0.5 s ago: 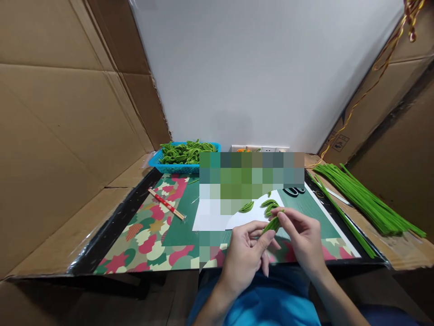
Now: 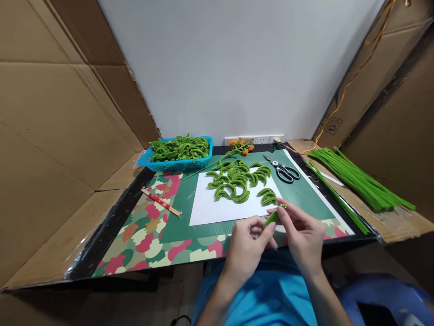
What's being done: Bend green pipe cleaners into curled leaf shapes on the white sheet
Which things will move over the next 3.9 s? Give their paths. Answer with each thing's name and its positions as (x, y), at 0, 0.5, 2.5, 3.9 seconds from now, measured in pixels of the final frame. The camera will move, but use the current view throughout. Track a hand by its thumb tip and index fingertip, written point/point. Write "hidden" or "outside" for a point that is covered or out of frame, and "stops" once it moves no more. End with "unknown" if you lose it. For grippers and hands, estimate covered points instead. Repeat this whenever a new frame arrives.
green pipe cleaner leaf: (271, 218) (273, 217) (266, 215) (257, 217)
right hand: (279, 211)/(276, 201) (278, 210)/(277, 201) (276, 216)/(275, 203) (272, 223)/(262, 215)

